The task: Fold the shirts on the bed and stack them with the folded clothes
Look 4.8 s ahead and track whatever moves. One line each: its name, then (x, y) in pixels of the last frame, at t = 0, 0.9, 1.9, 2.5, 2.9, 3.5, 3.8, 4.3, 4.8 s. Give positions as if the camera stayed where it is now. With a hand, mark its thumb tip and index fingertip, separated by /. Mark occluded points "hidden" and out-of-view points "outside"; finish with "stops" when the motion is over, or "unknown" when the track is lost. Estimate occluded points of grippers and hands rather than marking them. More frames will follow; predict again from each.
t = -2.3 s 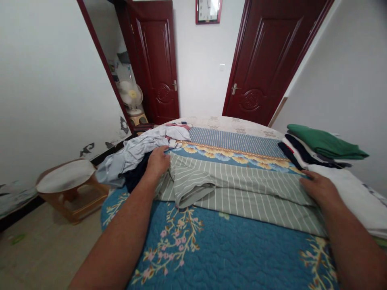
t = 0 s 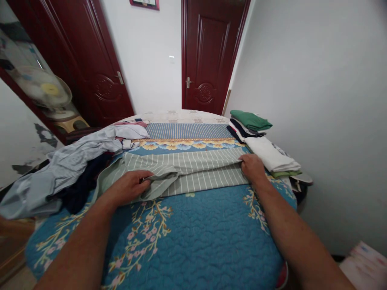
left hand: (153, 180)/(156, 181) (162, 168)/(155, 159) (162, 168)/(154, 158) (161, 168)/(153, 157) (161, 168)/(153, 157) (160, 169)/(152, 157) (160, 169)/(153, 158) (162, 168)/(154, 158) (161, 174)/(162, 170)
right hand: (244, 162)/(239, 159) (236, 163)/(238, 165) (169, 167)/(170, 160) (224, 157)/(228, 151) (231, 154)/(236, 149) (231, 148)/(233, 148) (235, 148)/(237, 148) (235, 153)/(236, 151) (177, 188)/(171, 183)

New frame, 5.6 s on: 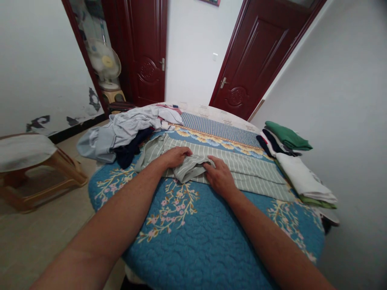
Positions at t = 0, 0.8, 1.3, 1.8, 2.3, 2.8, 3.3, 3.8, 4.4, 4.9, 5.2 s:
green striped shirt: (209, 168) (214, 167) (215, 168) (218, 168) (217, 166) (213, 167) (209, 165) stops
left hand: (184, 156)/(192, 156) (184, 156)/(191, 157) (182, 157)/(189, 158) (183, 166)/(189, 162) (182, 160)/(180, 164) (184, 146)/(181, 152) (183, 146)/(181, 150) (182, 146)/(180, 149) (181, 146)/(181, 143) (179, 146)/(181, 139) (176, 147)/(179, 142)
right hand: (208, 172)/(201, 164) (192, 183)/(194, 172) (185, 181)/(182, 182) (194, 170)/(189, 168) (197, 173)/(196, 163) (205, 155)/(204, 158) (208, 150)/(206, 151) (207, 157)/(208, 151) (204, 159)/(204, 149) (208, 164)/(202, 153) (208, 165)/(203, 154)

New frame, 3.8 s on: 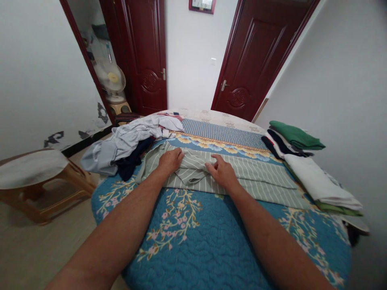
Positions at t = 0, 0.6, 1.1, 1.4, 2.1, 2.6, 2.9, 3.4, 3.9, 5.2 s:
green striped shirt: (210, 174) (212, 173) (212, 173) (211, 173) (211, 172) (211, 172) (211, 173) (221, 173) stops
left hand: (183, 154)/(181, 157) (182, 154)/(182, 151) (180, 154)/(182, 147) (177, 155)/(180, 150) (179, 161)/(189, 147) (182, 153)/(188, 149) (194, 167)/(195, 157) (193, 167)/(191, 155) (191, 161)/(185, 151) (211, 182)/(211, 167)
right hand: (209, 164)/(210, 157) (206, 166)/(206, 156) (211, 171)/(204, 159) (211, 172)/(205, 161) (211, 172)/(203, 160) (210, 172)/(202, 161) (211, 171)/(204, 163) (196, 169)/(198, 156) (202, 167)/(211, 156) (256, 176)/(256, 169)

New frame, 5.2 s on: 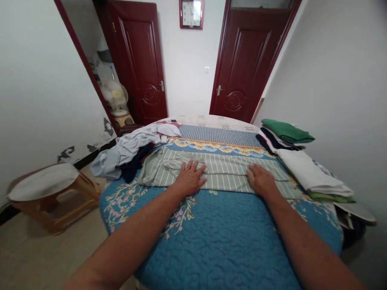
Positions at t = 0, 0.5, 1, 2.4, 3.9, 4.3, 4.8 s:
green striped shirt: (212, 172) (212, 172) (212, 172) (207, 169) (195, 168) (189, 168) (190, 169)
left hand: (205, 180)/(205, 166) (204, 178)/(206, 167) (204, 178)/(205, 168) (201, 176)/(203, 166) (200, 170)/(200, 164) stops
right hand: (248, 171)/(248, 166) (220, 166)/(220, 161) (248, 159)/(252, 156) (279, 166)/(280, 171) (246, 158)/(243, 155) (223, 163)/(220, 162) (211, 169)/(212, 165)

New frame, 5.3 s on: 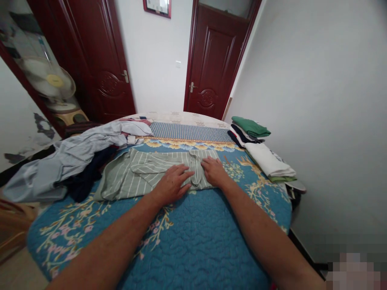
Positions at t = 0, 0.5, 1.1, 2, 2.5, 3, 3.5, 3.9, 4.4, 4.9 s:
green striped shirt: (164, 172) (166, 173) (168, 172) (168, 172) (170, 172) (173, 172) (200, 172) (192, 172) (181, 172) (180, 171)
left hand: (188, 184)/(193, 173) (193, 185)/(198, 173) (193, 190)/(199, 186) (194, 191)/(198, 187) (193, 190)/(192, 190) (195, 193)/(195, 190) (189, 186)/(191, 183) (183, 174)/(186, 171) (173, 167)/(176, 164) (173, 167)/(176, 165)
right hand: (206, 168)/(200, 162) (207, 164)/(198, 158) (206, 161)/(209, 155) (214, 163)/(218, 159) unknown

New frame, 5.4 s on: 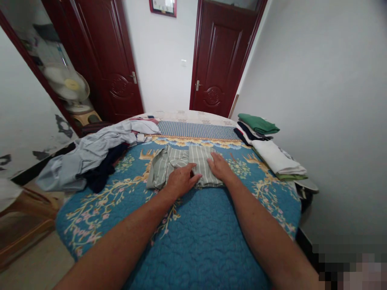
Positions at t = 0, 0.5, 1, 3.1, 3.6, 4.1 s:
left hand: (198, 175)/(196, 166) (189, 177)/(191, 173) (207, 170)/(204, 158) (199, 167)/(198, 156) (199, 167)/(198, 156) (200, 166)/(201, 157)

